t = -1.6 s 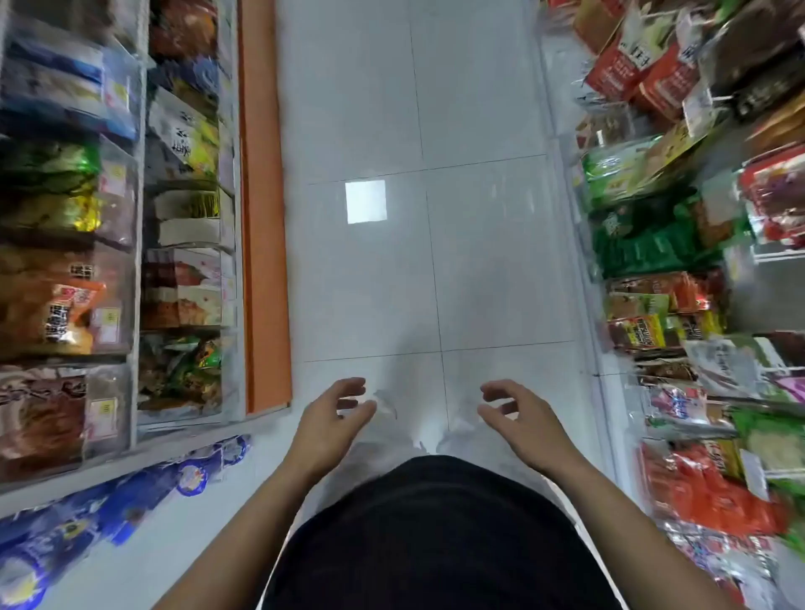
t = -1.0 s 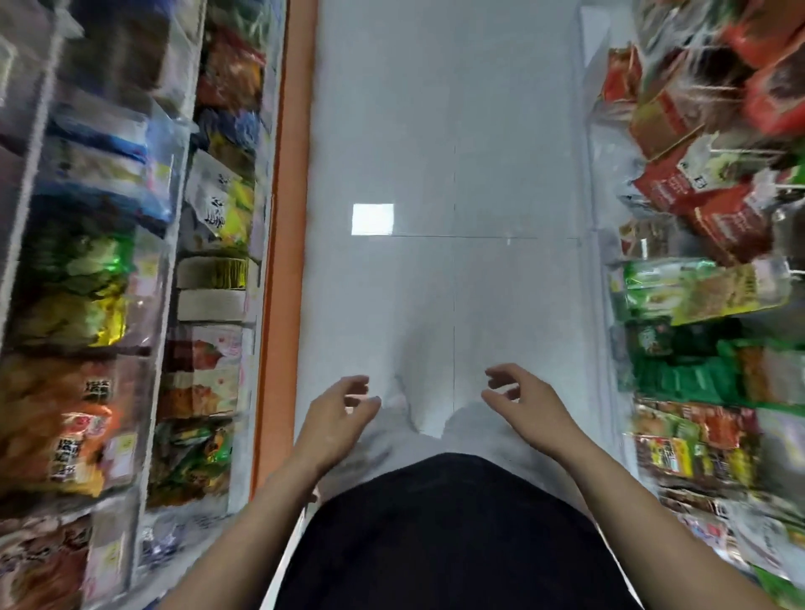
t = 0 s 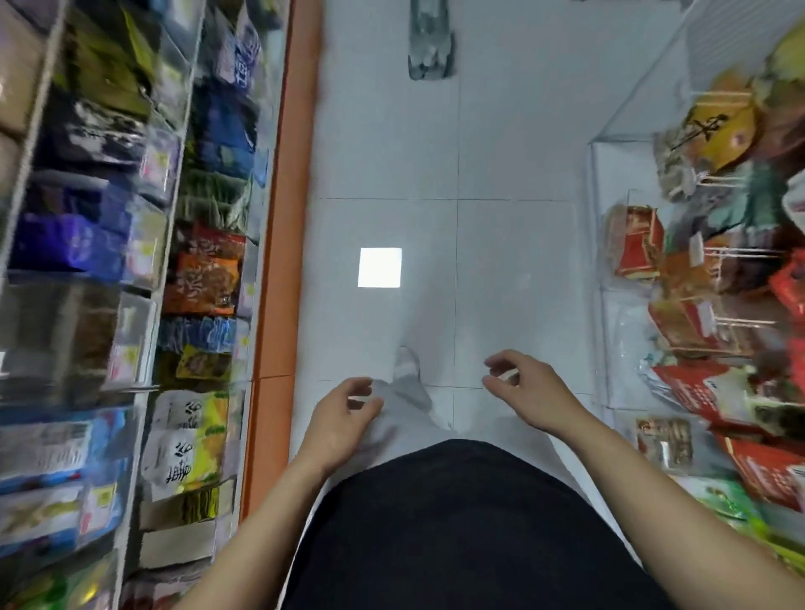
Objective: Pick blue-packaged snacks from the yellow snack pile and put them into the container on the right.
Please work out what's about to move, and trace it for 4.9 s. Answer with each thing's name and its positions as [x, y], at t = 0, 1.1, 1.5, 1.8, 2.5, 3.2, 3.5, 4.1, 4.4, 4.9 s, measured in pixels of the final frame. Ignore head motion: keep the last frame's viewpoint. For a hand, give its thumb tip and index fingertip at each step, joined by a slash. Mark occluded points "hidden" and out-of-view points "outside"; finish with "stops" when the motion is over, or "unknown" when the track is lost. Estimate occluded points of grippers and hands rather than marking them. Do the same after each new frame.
left hand: [378, 398]/[373, 379] outside outside outside outside outside outside outside outside outside
right hand: [483, 377]/[483, 364] outside outside outside outside outside outside outside outside outside

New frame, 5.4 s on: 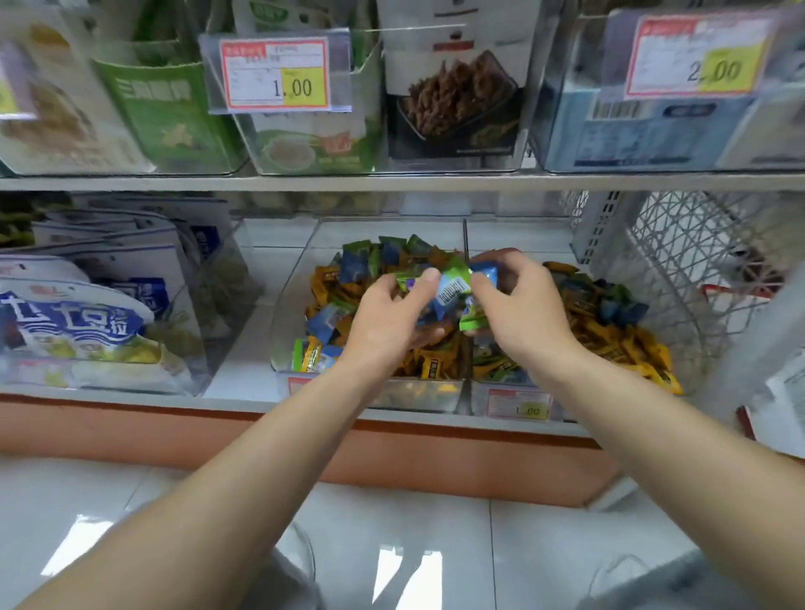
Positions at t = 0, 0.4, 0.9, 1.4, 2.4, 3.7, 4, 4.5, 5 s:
handful of blue-green snack packets: [453, 294] [455, 290] [514, 268] hidden hidden hidden hidden hidden hidden
handful of blue-green snack packets: hidden hidden hidden [452, 297] [442, 289] [476, 264] [566, 261] [508, 279] hidden
left hand: [434, 276]/[426, 287] [460, 286]/[441, 286] [461, 300]/[450, 257] [364, 321]/[343, 283] [380, 264]/[364, 251] [461, 232]/[459, 228] [558, 244]/[546, 236] [485, 283]/[483, 267] [354, 340]/[344, 322]
right hand: [478, 269]/[469, 259] [486, 261]/[467, 260] [488, 265]/[502, 255] [448, 273]/[447, 250] [434, 302]/[426, 277] [487, 246]/[485, 251] [569, 253]/[573, 246] [510, 266]/[509, 254] [370, 358]/[362, 335]

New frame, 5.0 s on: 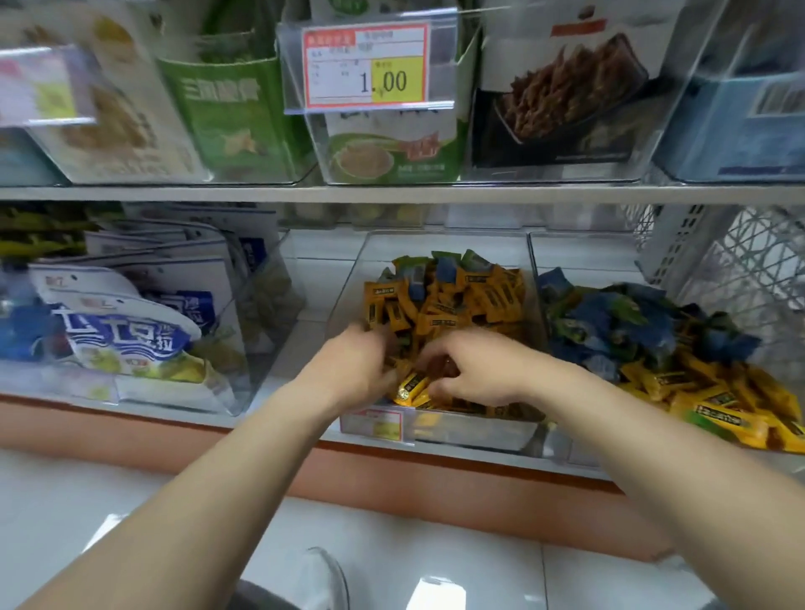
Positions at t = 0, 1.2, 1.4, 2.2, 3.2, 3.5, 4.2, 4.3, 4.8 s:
blue-green snack packet with barcode: hidden [397, 381] [402, 356] [305, 324] [372, 319] [332, 289] [309, 292] [308, 290] [308, 279]
handful of blue-green snack packets: [455, 265] [455, 265] [455, 265] [455, 265] [455, 265] [449, 269] [435, 277] [428, 271] [408, 267]
left hand: [406, 368]/[393, 347] [400, 381]/[390, 350] [403, 369]/[394, 324] [321, 328]/[312, 312] [369, 292]/[372, 283] [361, 298]/[350, 271] [336, 298]/[326, 276] [335, 298]/[326, 277] [331, 285]/[321, 264]
right hand: [425, 389]/[414, 362] [395, 375]/[395, 367] [404, 348]/[411, 344] [357, 402]/[339, 394] [412, 310]/[406, 308] [426, 271]/[417, 264] [427, 282]/[443, 259] [418, 264]/[427, 240] [396, 283]/[410, 263]

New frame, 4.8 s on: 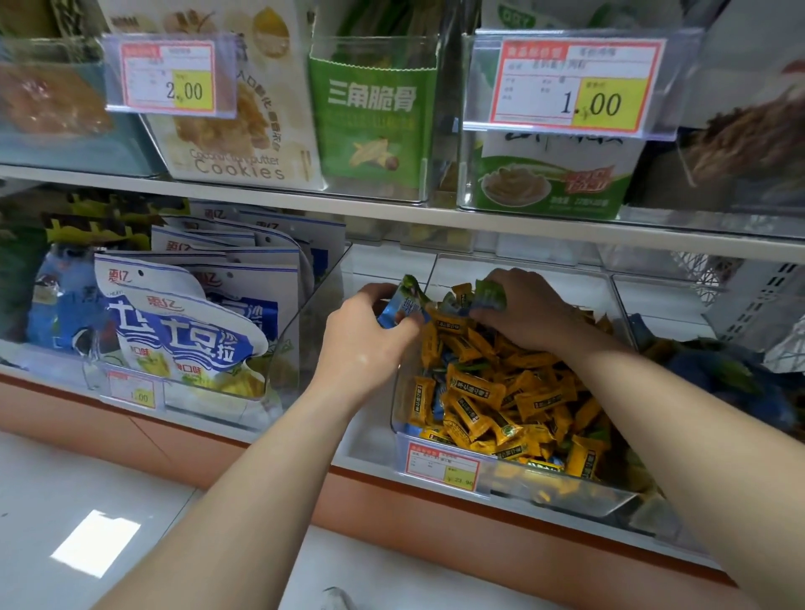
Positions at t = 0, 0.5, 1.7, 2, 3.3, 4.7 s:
blue-green snack packet with barcode: [401, 303] [602, 341] hidden hidden hidden hidden
handful of blue-green snack packets: [483, 297] [735, 367] hidden hidden hidden hidden
handful of blue-green snack packets: hidden [460, 306] [460, 306] [460, 306] [493, 300] [499, 328]
left hand: [417, 310]/[404, 286] [628, 357]/[610, 313] [557, 375]/[560, 349] [558, 374]/[531, 377] [527, 304]/[524, 296] [516, 324]/[512, 311]
right hand: [469, 312]/[483, 292] [701, 356]/[708, 320] [617, 363]/[617, 304] [615, 364]/[622, 306] [637, 391]/[625, 345] [530, 331]/[533, 295]

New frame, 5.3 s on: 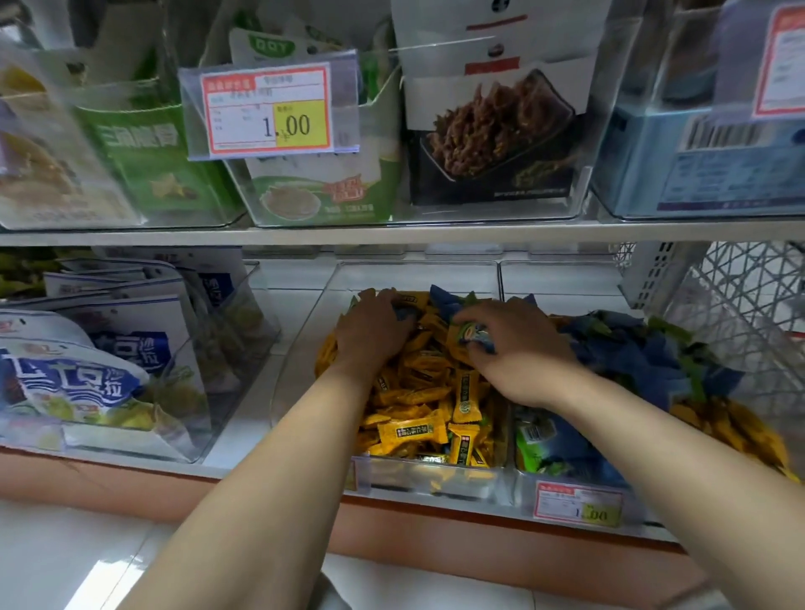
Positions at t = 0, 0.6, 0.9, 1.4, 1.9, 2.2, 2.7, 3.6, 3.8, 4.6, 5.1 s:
handful of blue-green snack packets: [445, 302] [448, 298] [435, 313] [438, 314] [462, 293] [509, 299] [549, 310] hidden hidden hidden hidden
left hand: [416, 312]/[396, 297] [417, 322]/[407, 307] [413, 329]/[413, 307] [419, 336]/[412, 316] [410, 285]/[398, 286] [488, 292]/[482, 284] [519, 302]/[518, 286] [450, 265]/[460, 271] [482, 254]/[501, 264] [483, 325]/[455, 283] [482, 323]/[466, 310]
right hand: [466, 338]/[452, 309] [448, 298]/[439, 278] [434, 306]/[425, 284] [433, 321]/[429, 300] [461, 268]/[458, 262] [515, 287]/[508, 281] [574, 315]/[590, 288] [478, 319]/[461, 300] [464, 327]/[472, 299] [490, 334]/[496, 286] [492, 335]/[496, 289]

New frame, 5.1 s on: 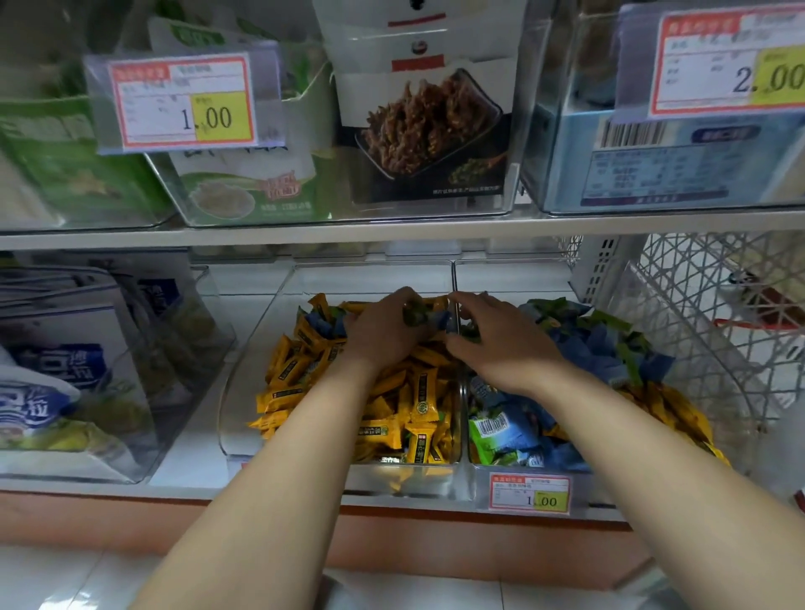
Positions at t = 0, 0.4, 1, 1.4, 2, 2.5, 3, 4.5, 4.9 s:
small bunch of blue-green snack packets: [425, 314] [343, 315] [338, 333] [334, 330] [324, 309] [372, 331] [497, 306] hidden hidden
left hand: [438, 321]/[422, 309] [351, 318]/[337, 302] [345, 337]/[329, 309] [342, 335]/[324, 308] [336, 306]/[323, 303] [380, 330]/[354, 314] [337, 353]/[333, 328] [252, 362]/[249, 346] [253, 360]/[245, 352]
right hand: [445, 333]/[449, 287] [432, 310]/[425, 285] [423, 315]/[431, 320] [405, 329]/[407, 336] [374, 303]/[364, 286] [382, 317]/[385, 302] [474, 312]/[476, 291] [304, 322]/[303, 326] [289, 329]/[285, 322]

